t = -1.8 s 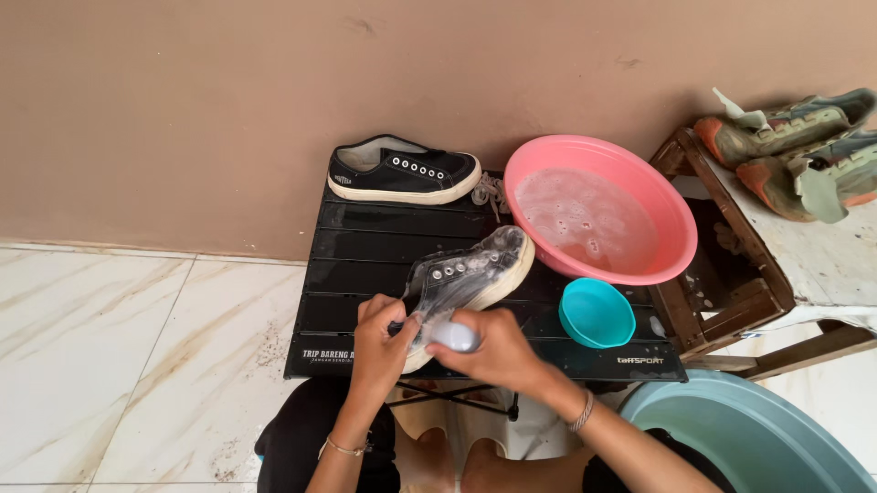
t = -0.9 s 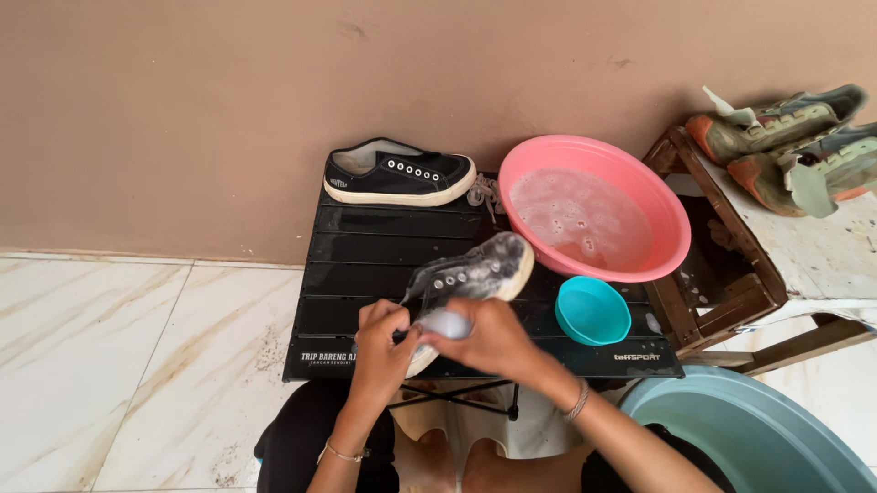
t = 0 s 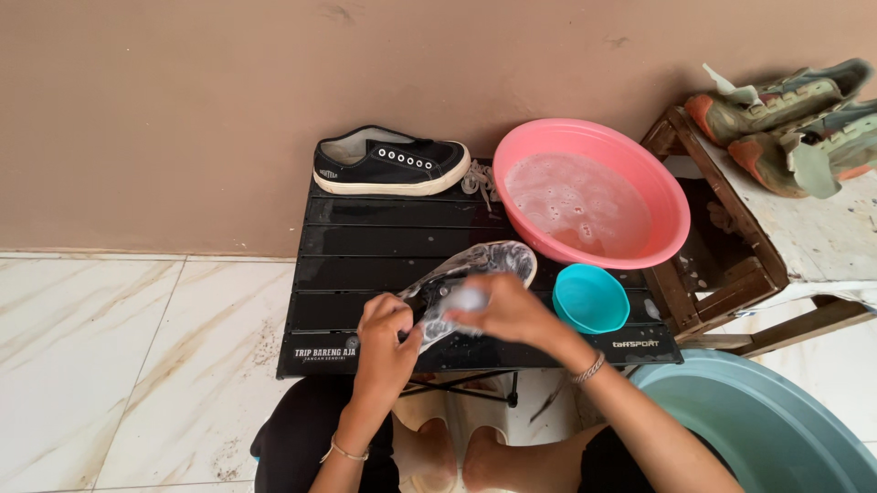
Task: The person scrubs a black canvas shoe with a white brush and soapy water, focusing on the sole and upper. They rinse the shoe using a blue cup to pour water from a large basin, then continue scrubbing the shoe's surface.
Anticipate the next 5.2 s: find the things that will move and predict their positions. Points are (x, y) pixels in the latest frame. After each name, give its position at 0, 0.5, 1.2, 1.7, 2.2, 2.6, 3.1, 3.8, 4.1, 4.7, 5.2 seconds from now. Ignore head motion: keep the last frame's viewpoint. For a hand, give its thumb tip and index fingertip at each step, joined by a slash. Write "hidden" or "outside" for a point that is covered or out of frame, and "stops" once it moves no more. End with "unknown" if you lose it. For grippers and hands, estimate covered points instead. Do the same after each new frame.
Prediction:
soapy black canvas shoe: (449, 292) (421, 277) (424, 266) (420, 271) (421, 277) (424, 280) (427, 283) (430, 287) (426, 284) (422, 291) (419, 290)
white scrub brush: (466, 300) (581, 204) (444, 296) (468, 272) (486, 241) (495, 239) (474, 269) (520, 246) (518, 248) (480, 280) (503, 269)
left hand: (420, 324)/(401, 342) (368, 281)/(361, 290) (410, 313)/(402, 282) (412, 316)/(403, 284) (417, 322)/(414, 290) (415, 325)/(418, 294) (413, 330)/(421, 298) (395, 331)/(413, 304) (392, 334)/(409, 299) (375, 329)/(409, 304) (378, 328)/(402, 308)
right hand: (446, 318)/(446, 308) (561, 209)/(584, 198) (432, 314)/(430, 288) (451, 287)/(461, 264) (468, 252)/(495, 237) (477, 247)/(503, 236) (449, 279)/(474, 265) (497, 250)/(524, 244) (497, 253)/(519, 253) (456, 292)/(476, 273) (478, 282)/(493, 265)

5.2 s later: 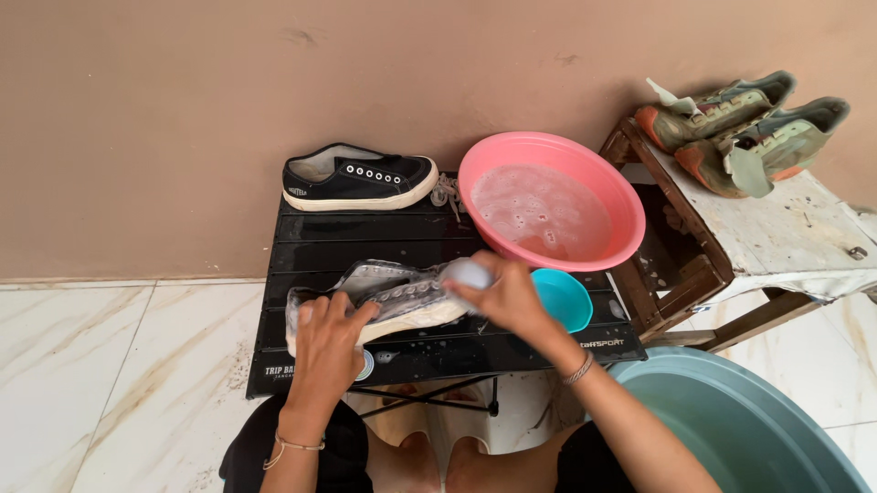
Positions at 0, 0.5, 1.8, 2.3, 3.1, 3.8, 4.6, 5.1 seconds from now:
white scrub brush: (467, 277) (493, 249) (452, 282) (457, 268) (422, 295) (547, 230) (473, 274) (475, 278)
left hand: (349, 341)/(371, 319) (349, 342)/(370, 319) (352, 342)/(364, 308) (353, 343)/(366, 311) (351, 343)/(363, 309) (358, 336)/(363, 307) (426, 330)/(430, 305) (425, 325)/(439, 297)
right hand: (444, 290)/(458, 273) (471, 256)/(491, 245) (430, 292)/(448, 277) (440, 277)/(458, 265) (405, 307)/(425, 288) (528, 238)/(549, 227) (458, 281)/(478, 265) (457, 282)/(479, 275)

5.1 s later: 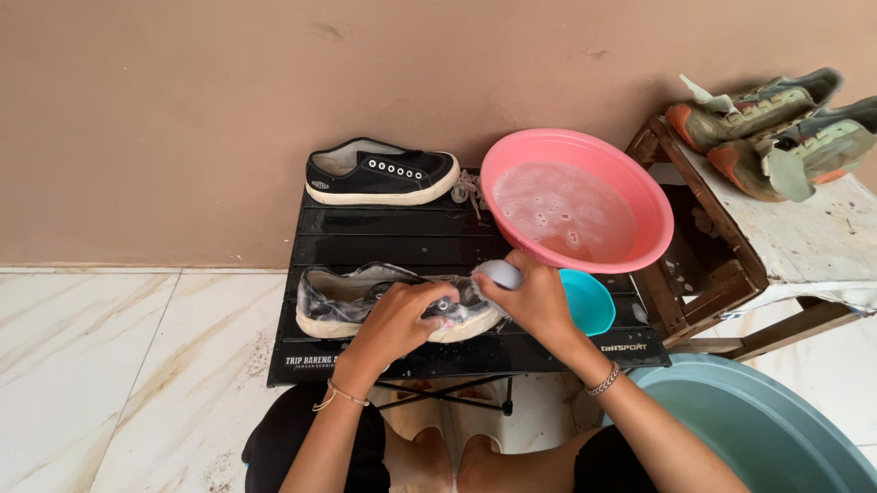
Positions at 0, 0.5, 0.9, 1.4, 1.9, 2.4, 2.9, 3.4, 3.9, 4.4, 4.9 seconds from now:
soapy black canvas shoe: (395, 303) (391, 287) (393, 296) (390, 291) (385, 293) (385, 295) (382, 296) (379, 298) (377, 296) (377, 292) (379, 287)
white scrub brush: (497, 277) (500, 264) (506, 263) (505, 258) (494, 279) (503, 261) (478, 297) (492, 271) (461, 300) (493, 272) (474, 263)
left hand: (446, 322)/(461, 294) (436, 287)/(459, 274) (459, 295)/(461, 262) (449, 297)/(457, 271) (441, 311)/(454, 280) (439, 314)/(455, 283) (439, 309)/(452, 280) (439, 310)/(449, 279) (439, 309)/(443, 275) (435, 308)/(446, 274) (451, 301)/(441, 266)
right hand: (479, 280)/(501, 273) (482, 265)/(504, 260) (487, 266)/(504, 257) (485, 261)/(505, 256) (475, 295)/(488, 282) (487, 269)/(506, 260) (458, 314)/(472, 299) (476, 281)/(495, 265) (445, 311)/(463, 299) (472, 280)/(484, 270) (457, 280)/(472, 266)

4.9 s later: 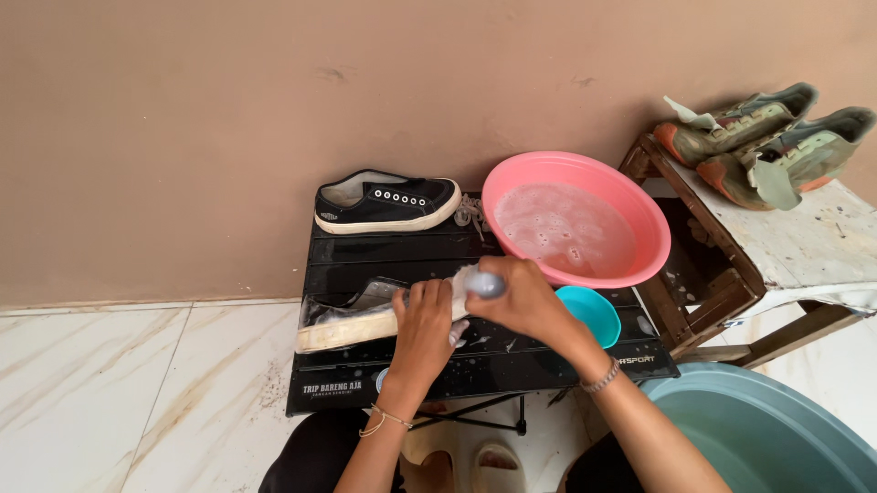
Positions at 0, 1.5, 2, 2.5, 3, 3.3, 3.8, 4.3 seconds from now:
soapy black canvas shoe: (391, 312) (398, 300) (460, 293) (443, 311) (442, 310) (434, 299) (430, 287) (433, 283)
white scrub brush: (481, 283) (511, 273) (521, 255) (565, 222) (514, 258) (458, 348) (468, 341) (460, 350)
left hand: (460, 321)/(449, 288) (430, 340)/(450, 304) (464, 339)/(482, 335) (416, 385)/(434, 337) (454, 354)/(419, 353) (430, 335)/(432, 347) (429, 322)/(437, 321) (434, 317)/(441, 322)
right hand: (466, 301)/(479, 286) (491, 273)/(524, 280) (505, 251)/(528, 264) (546, 226)/(569, 220) (497, 269)/(519, 259) (444, 366)/(460, 342) (454, 351)/(476, 338) (429, 374)/(450, 370)

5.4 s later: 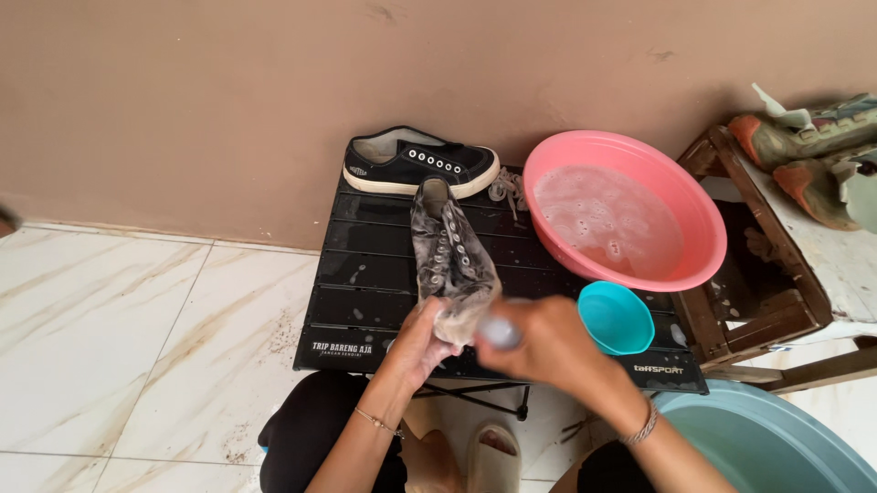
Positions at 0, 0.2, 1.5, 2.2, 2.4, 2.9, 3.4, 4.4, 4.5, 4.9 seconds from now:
soapy black canvas shoe: (454, 260) (455, 260) (488, 271) (486, 267) (482, 265) (479, 266) stops
white scrub brush: (499, 330) (481, 335) (533, 297) (482, 340) (478, 334) (464, 349) (469, 349) (484, 326) (460, 351) (460, 350)
left hand: (452, 298)/(452, 305) (456, 300)/(456, 305) (464, 301)/(475, 317) (438, 304)/(454, 317) (438, 302)/(446, 317) (430, 299)/(443, 303) (431, 306)/(440, 316) (442, 303)/(450, 317) (439, 298)/(453, 308) (433, 299)/(445, 307)
right hand: (475, 348)/(492, 325) (457, 350)/(477, 342) (514, 303)/(540, 305) (462, 351)/(482, 345) (452, 339)/(475, 340) (440, 361)/(468, 359) (441, 362)/(464, 348) (454, 339)/(475, 331) (436, 376)/(459, 370) (438, 368)/(462, 364)

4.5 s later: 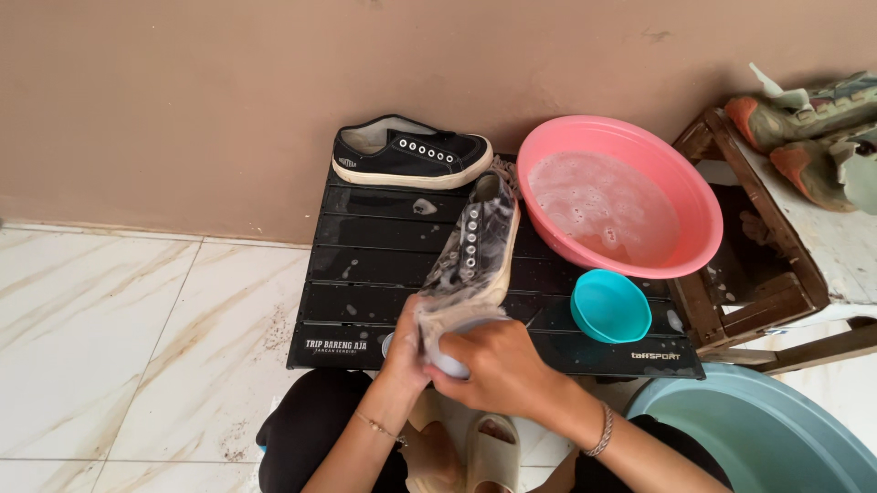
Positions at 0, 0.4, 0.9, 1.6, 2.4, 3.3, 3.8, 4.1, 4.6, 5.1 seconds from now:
soapy black canvas shoe: (474, 252) (472, 250) (470, 251) (467, 261) (464, 249) (469, 261) (460, 263) (470, 254) (467, 265) (473, 262)
white scrub brush: (458, 342) (457, 341) (484, 314) (573, 228) (492, 299) (501, 279) (506, 240) (461, 295) (499, 288) (464, 311)
left hand: (435, 287)/(450, 298) (429, 289)/(441, 297) (426, 286)/(435, 298) (427, 293)/(422, 301) (460, 329)/(446, 298) (453, 333)/(434, 307) (457, 315)/(427, 277) (442, 316)/(435, 310) (449, 333)/(433, 308) (452, 320)/(436, 325)
right hand: (433, 369)/(457, 362) (435, 360)/(460, 356) (460, 332)/(476, 313) (544, 239)/(573, 222) (473, 314)/(486, 291) (484, 298)/(495, 286) (500, 273)/(498, 270) (436, 312)/(476, 317) (484, 269)/(504, 295) (445, 305)/(466, 329)

